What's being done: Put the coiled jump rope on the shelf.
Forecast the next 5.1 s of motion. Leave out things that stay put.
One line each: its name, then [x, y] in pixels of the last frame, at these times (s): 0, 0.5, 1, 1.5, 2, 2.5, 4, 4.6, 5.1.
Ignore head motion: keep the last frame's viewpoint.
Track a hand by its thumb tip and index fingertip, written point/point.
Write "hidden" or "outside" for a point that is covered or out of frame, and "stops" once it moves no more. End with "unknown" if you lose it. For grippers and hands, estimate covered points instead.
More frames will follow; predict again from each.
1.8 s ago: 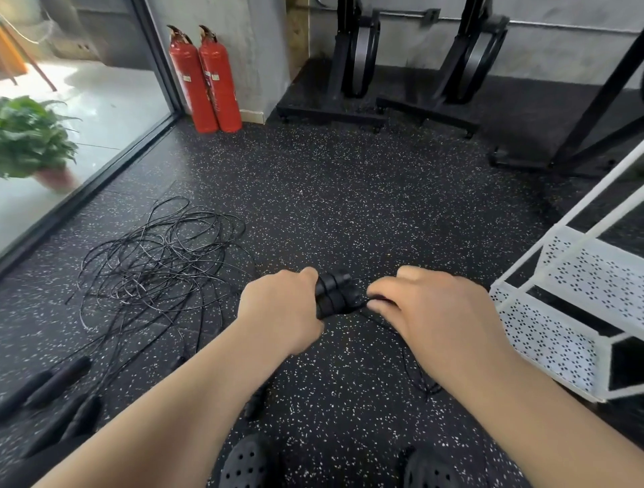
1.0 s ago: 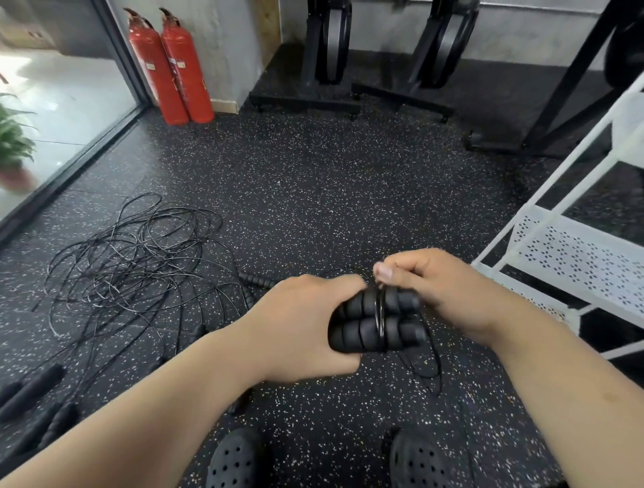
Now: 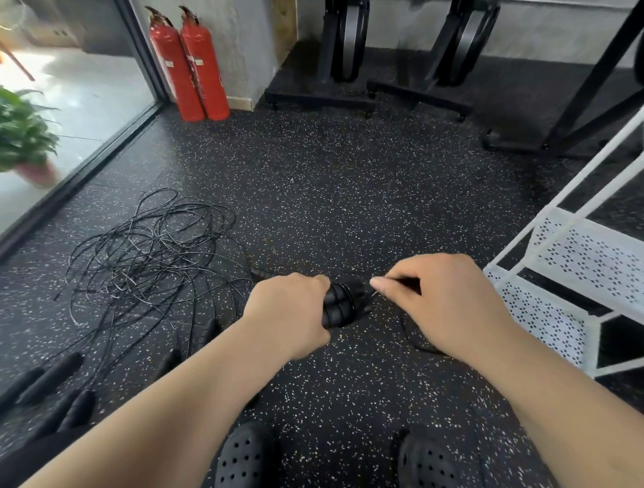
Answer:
black jump rope with foam handles: [339, 305] [387, 356] [382, 292] [366, 272] [335, 271] [365, 323] [334, 269] [363, 321] [406, 342]
left hand: [321, 318]/[318, 296] [365, 364]/[368, 334] [372, 324]/[361, 291] [372, 306]/[363, 267] [339, 297]/[313, 269] [347, 335]/[343, 303] [335, 297]/[314, 259] [346, 343]/[348, 309] [379, 360]/[382, 320]
right hand: [373, 274]/[384, 288] [376, 298]/[399, 305] [381, 279]/[376, 291] [372, 290]/[369, 307] [355, 305]/[352, 307] [366, 290]/[374, 293] [364, 282]/[388, 302] [367, 305]/[373, 296] [399, 299]/[405, 308]

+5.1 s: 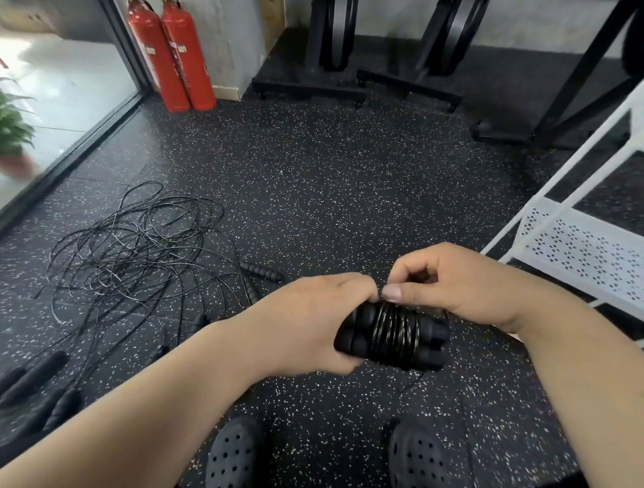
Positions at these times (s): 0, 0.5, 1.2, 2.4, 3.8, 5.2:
black jump rope with foam handles: [390, 335] [401, 309] [327, 237] [383, 342] [330, 286] [392, 266]
left hand: [364, 353]/[367, 313] [384, 350]/[372, 275] [338, 267]/[320, 242] [351, 367]/[361, 310] [338, 292]/[317, 293] [346, 258]/[360, 257]
right hand: [383, 291]/[390, 300] [371, 255]/[381, 277] [348, 280]/[339, 279] [367, 304]/[383, 310] [348, 301]/[360, 296] [377, 282]/[363, 282]

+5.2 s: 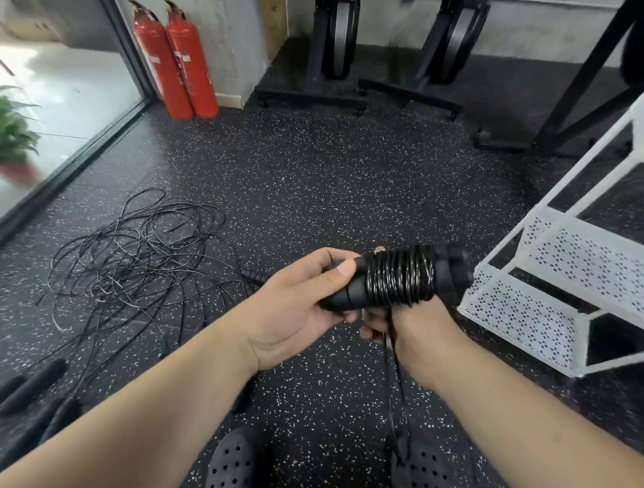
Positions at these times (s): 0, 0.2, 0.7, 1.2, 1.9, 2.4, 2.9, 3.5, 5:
black jump rope with foam handles: [396, 278] [392, 278] [343, 260] [333, 268] [350, 314] [349, 315] [344, 265] [337, 300] [343, 276]
left hand: [351, 271]/[364, 269] [348, 269]/[357, 273] [322, 252]/[316, 242] [322, 255]/[310, 252] [351, 313]/[344, 288] [343, 310]/[359, 258] [342, 247]/[353, 246] [347, 229]/[361, 256] [345, 244]/[355, 237]
right hand: [381, 293]/[367, 294] [363, 300]/[354, 306] [345, 305]/[334, 336] [353, 302]/[359, 310] [367, 314]/[378, 316] [360, 314]/[375, 305] [346, 284]/[356, 279] [341, 280]/[354, 257] [378, 234]/[379, 217]

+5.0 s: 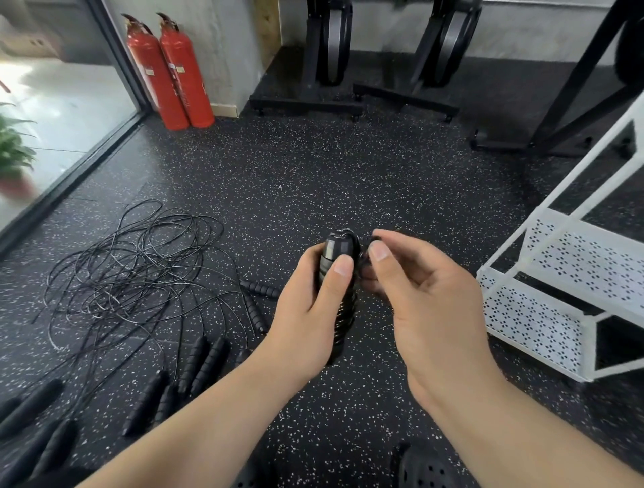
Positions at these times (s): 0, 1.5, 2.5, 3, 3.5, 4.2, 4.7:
black jump rope with foam handles: [342, 294] [338, 300] [342, 309] [336, 300] [334, 298] [338, 300] [341, 299]
left hand: [343, 260]/[354, 251] [337, 266]/[351, 268] [337, 259]/[358, 284] [325, 258]/[351, 279] [326, 259]/[349, 261] [333, 260]/[349, 257] [334, 265]/[351, 258]
right hand: [378, 249]/[377, 232] [349, 277]/[341, 276] [350, 273]/[343, 281] [365, 264]/[359, 270] [359, 256]/[358, 245] [355, 255]/[350, 241] [352, 269]/[351, 250]

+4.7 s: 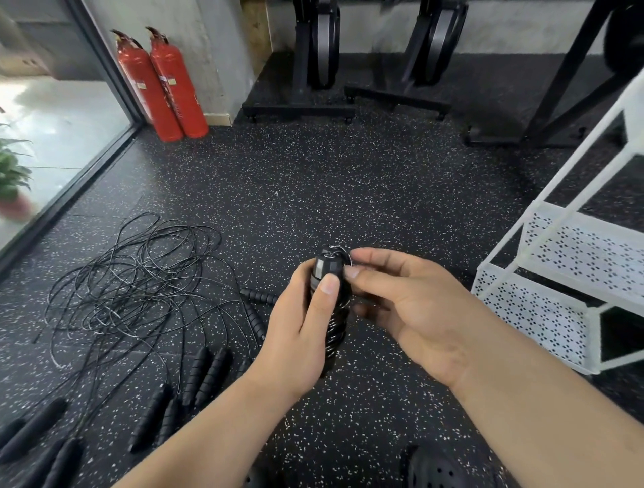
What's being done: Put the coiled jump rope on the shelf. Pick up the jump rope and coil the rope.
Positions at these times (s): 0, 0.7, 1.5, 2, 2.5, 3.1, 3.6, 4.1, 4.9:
black jump rope with foam handles: [337, 307] [340, 304] [316, 298] [366, 300] [396, 293] [536, 316] outside outside outside
left hand: [328, 274]/[345, 265] [335, 261]/[353, 267] [310, 237]/[325, 270] [353, 267]/[368, 258] [409, 295]/[391, 237] [579, 319]/[549, 256] outside outside outside
right hand: [346, 276]/[345, 257] [352, 259]/[357, 242] [348, 275]/[336, 270] [389, 262]/[375, 250] [427, 225]/[393, 256] outside/[584, 269] outside outside outside

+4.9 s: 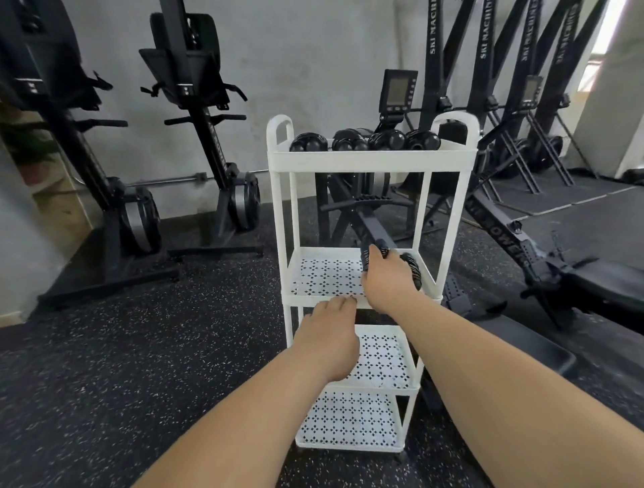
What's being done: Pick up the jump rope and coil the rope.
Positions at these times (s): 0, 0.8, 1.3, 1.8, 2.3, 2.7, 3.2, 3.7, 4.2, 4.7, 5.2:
left hand: [346, 331]/[351, 294] [330, 332]/[337, 285] [282, 372]/[287, 315] outside/[118, 471] outside outside outside outside outside outside outside
right hand: [365, 275]/[375, 244] [370, 282]/[375, 255] [316, 311]/[330, 281] [146, 487]/[172, 408] outside outside outside outside outside outside outside

